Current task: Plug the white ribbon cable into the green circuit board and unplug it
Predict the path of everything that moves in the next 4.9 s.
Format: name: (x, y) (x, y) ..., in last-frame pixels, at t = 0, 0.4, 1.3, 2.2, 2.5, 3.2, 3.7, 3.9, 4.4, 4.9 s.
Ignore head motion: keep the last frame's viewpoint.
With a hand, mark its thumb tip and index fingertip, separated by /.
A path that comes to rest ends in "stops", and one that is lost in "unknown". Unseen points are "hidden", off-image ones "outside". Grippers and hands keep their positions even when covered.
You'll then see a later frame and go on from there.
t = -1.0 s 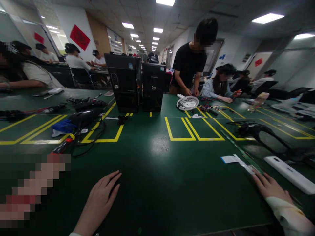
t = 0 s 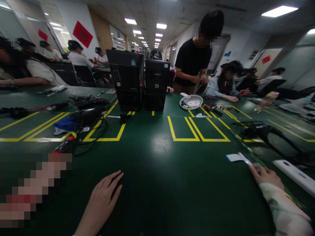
white ribbon cable: (242, 157) (242, 160) (147, 204) (147, 207) (147, 213) (150, 211) (149, 211) (149, 212) (147, 206) (152, 200)
left hand: (120, 187)/(121, 174) (119, 188)/(121, 174) (120, 186)/(123, 174) (133, 195)/(144, 184) (146, 198)/(157, 190) (150, 206)/(156, 197) (150, 206)/(159, 195) (149, 207)/(158, 194) (116, 196)/(121, 186) (155, 202)/(163, 188)
right hand: (251, 164)/(255, 165) (251, 165)/(254, 166) (162, 200)/(156, 187) (163, 198)/(156, 189) (163, 198)/(157, 189) (163, 193)/(158, 181) (169, 192)/(164, 192) (164, 198)/(156, 189) (160, 202)/(155, 187) (169, 195)/(165, 181)

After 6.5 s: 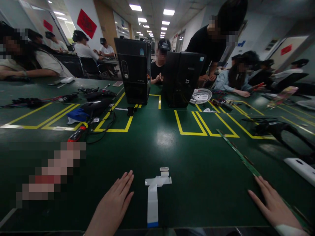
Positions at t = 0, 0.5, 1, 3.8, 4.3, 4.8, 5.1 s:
white ribbon cable: (153, 188) (153, 188) (153, 188) (153, 188) (161, 178) (160, 177) (160, 175)
long green circuit board: (248, 163) (241, 163) (235, 164) (153, 158) (153, 157) stops
left hand: (132, 192)/(134, 176) (139, 188)/(139, 173) (97, 217)/(104, 202) (111, 206)/(111, 193) (162, 192)/(170, 178) (165, 189)/(171, 175) (166, 188)/(171, 173)

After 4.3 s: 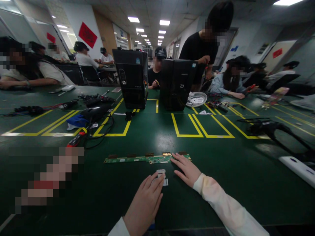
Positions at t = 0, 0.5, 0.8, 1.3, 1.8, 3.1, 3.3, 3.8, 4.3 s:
left hand: (158, 194)/(166, 180) (161, 191)/(167, 177) (163, 191)/(167, 175) (165, 189)/(168, 174) (165, 190)/(168, 174) (162, 183)/(169, 171) (162, 183)/(168, 170) (135, 190)/(139, 175) (134, 185)/(138, 171)
right hand: (175, 171)/(171, 160) (172, 170)/(167, 162) (173, 170)/(167, 163) (173, 170)/(167, 163) (172, 170)/(167, 163) (175, 174)/(167, 164) (174, 172)/(167, 164) (172, 175)/(164, 167) (168, 182)/(161, 169)

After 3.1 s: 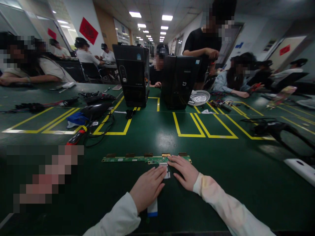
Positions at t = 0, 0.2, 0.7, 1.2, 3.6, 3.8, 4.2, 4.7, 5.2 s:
white ribbon cable: (155, 183) (154, 183) (153, 182) (153, 182) (245, 153) (245, 153) (245, 157) (245, 158) (202, 161)
long green circuit board: (147, 159) (147, 159) (147, 159) (146, 160) (259, 155) stops
left hand: (163, 184)/(169, 171) (162, 183)/(169, 171) (135, 191)/(139, 175) (134, 186)/(138, 171) (133, 186)/(137, 171) unknown
right hand: (176, 174)/(168, 164) (175, 173)/(168, 164) (172, 176)/(165, 168) (168, 183)/(161, 170) (257, 165)/(261, 163) (256, 165)/(261, 163) (256, 165)/(260, 165) (255, 166)/(260, 164) (213, 168)/(210, 157)

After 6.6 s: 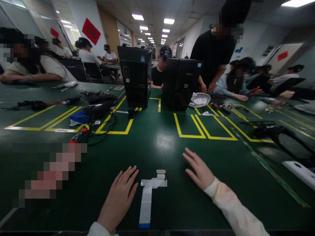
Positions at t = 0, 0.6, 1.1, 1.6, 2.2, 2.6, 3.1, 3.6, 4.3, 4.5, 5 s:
white ribbon cable: (148, 190) (148, 190) (148, 190) (148, 190) (148, 190) (148, 190) (148, 190) (148, 190) (148, 190) (150, 189) (153, 183)
long green circuit board: (258, 158) (257, 158) (238, 157) (235, 156) (203, 153) (165, 158) (152, 159) (145, 158) stops
left hand: (136, 184)/(139, 170) (136, 184)/(139, 170) (136, 184)/(139, 170) (136, 184)/(139, 170) (136, 184)/(139, 170) (136, 184)/(139, 170) (136, 184)/(139, 170) (136, 183)/(139, 170) (137, 185)/(141, 171) (148, 192)/(155, 178) (166, 200)/(166, 179)
right hand: (189, 169)/(185, 154) (248, 158)/(253, 159) (246, 165)/(244, 160) (246, 163)/(249, 160) (216, 164)/(216, 155) (183, 171)/(181, 159) (164, 177)/(167, 161) (156, 175)/(161, 160) (173, 172)/(168, 162) stops

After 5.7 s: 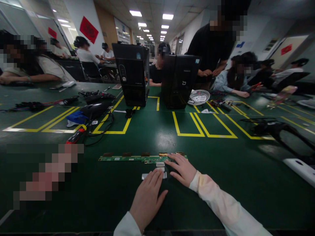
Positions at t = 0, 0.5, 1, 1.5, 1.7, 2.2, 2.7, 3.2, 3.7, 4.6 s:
left hand: (166, 190)/(164, 173) (166, 189)/(164, 172) (170, 191)/(164, 171) (170, 190)/(163, 170) (171, 191)/(164, 170) (172, 191)/(164, 171) (173, 191)/(163, 171) (171, 190)/(164, 171) stops

